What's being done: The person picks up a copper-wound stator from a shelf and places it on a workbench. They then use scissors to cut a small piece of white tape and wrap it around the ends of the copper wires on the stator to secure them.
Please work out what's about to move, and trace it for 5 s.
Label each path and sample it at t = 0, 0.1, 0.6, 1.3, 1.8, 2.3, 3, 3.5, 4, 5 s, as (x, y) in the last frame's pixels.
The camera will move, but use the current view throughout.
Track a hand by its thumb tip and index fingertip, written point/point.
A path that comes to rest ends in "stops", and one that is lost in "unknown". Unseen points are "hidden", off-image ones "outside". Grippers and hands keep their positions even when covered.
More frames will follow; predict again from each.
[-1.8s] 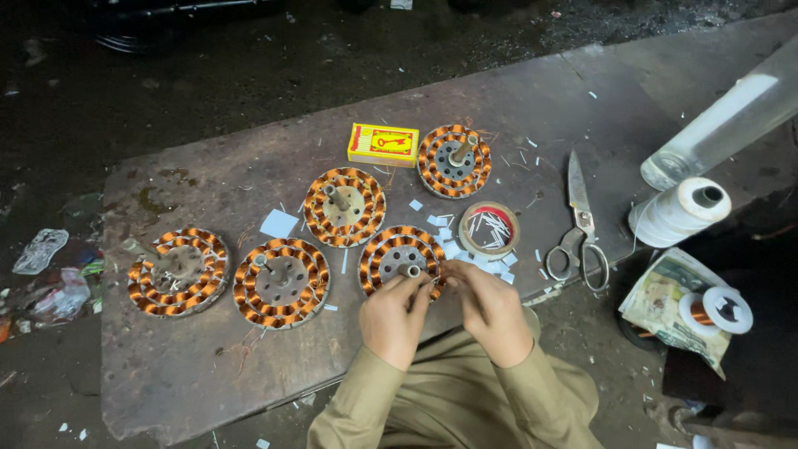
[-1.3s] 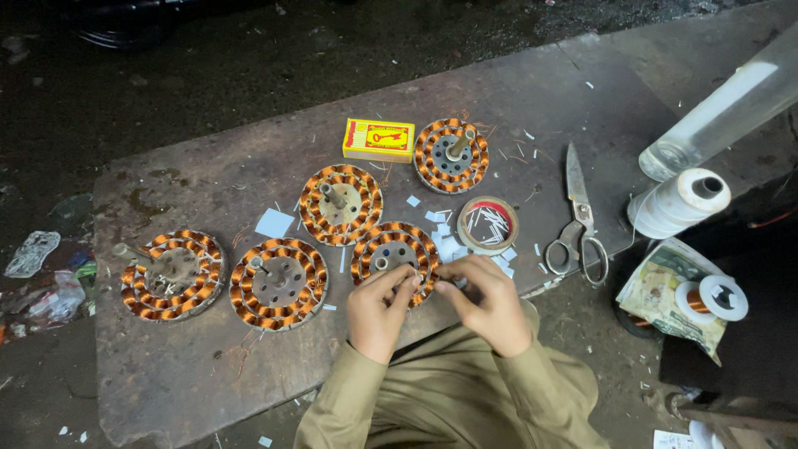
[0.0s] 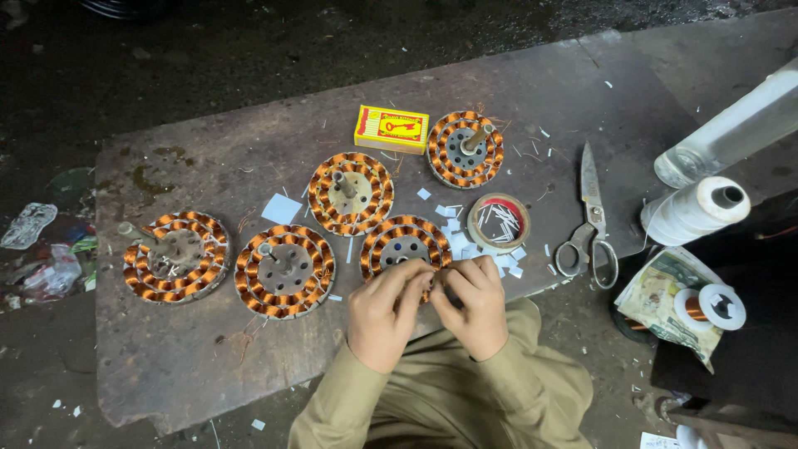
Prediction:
left hand: (422, 275)/(423, 266) (426, 283)/(427, 273) (436, 285)/(438, 276) (440, 307)/(430, 288) (440, 303)/(434, 284) (434, 303)/(436, 283) (413, 283)/(414, 265) (415, 278)/(413, 263) (417, 293)/(425, 277) (430, 303)/(431, 280)
right hand: (435, 287)/(440, 277) (437, 288)/(442, 277) (444, 290)/(448, 280) (440, 307)/(449, 294) (443, 305)/(449, 288) (443, 303)/(447, 291) (437, 289)/(442, 281) (433, 286)/(438, 279) (438, 279)/(441, 276) (445, 284)/(462, 272)

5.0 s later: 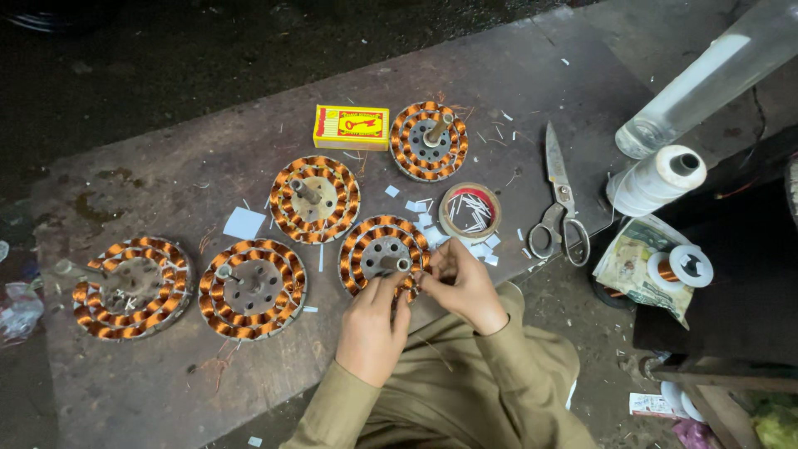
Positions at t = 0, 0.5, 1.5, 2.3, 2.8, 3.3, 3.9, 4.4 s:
thin copper wire piece: hidden hidden hidden (313, 312) (415, 332) (442, 325) (404, 319) (396, 312)
left hand: (404, 298)/(403, 275) (406, 300)/(401, 278) (377, 270)/(382, 257) (304, 326)/(314, 308) (400, 340)/(416, 331) (405, 330)/(412, 323) (402, 338)/(405, 329) (380, 322)/(388, 315)
right hand: (419, 277)/(434, 263) (420, 286)/(429, 249) (393, 270)/(414, 234) (382, 305)/(380, 278) (431, 338)/(444, 320) (478, 320)/(492, 307) (408, 318)/(410, 303) (414, 316)/(423, 326)

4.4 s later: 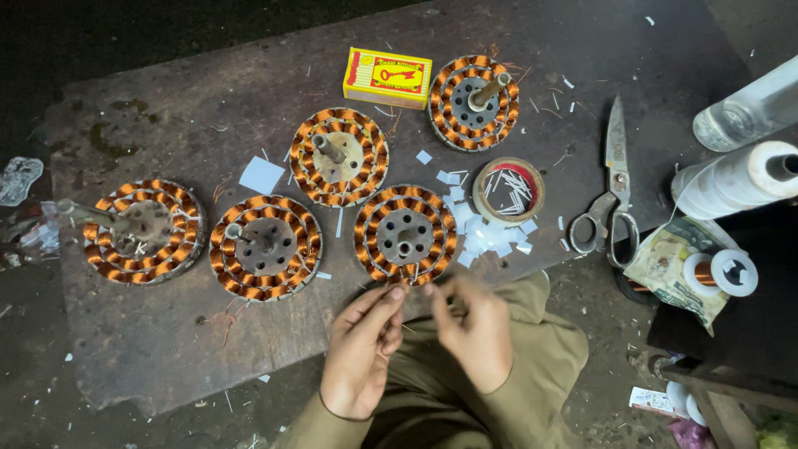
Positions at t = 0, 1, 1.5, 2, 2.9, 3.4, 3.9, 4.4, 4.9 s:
thin copper wire piece: (415, 287) (432, 281) (421, 297) (437, 301) (435, 302) (426, 313) (440, 310) (435, 315) (436, 287)
left hand: (399, 296)/(407, 289) (414, 295)/(419, 288) (419, 311)/(415, 298) (427, 314)/(426, 304) (420, 319)/(415, 306) (428, 323)/(420, 309) (426, 318)/(432, 305) (422, 315)/(424, 304) (426, 302)/(426, 285)
right hand: (433, 292)/(442, 303) (450, 279)/(456, 289) (430, 291)/(434, 295) (440, 298)/(437, 306) (453, 290)/(453, 302) (437, 300)/(438, 305) (450, 311)/(451, 314) (443, 320)/(445, 332) (447, 285)/(437, 295)

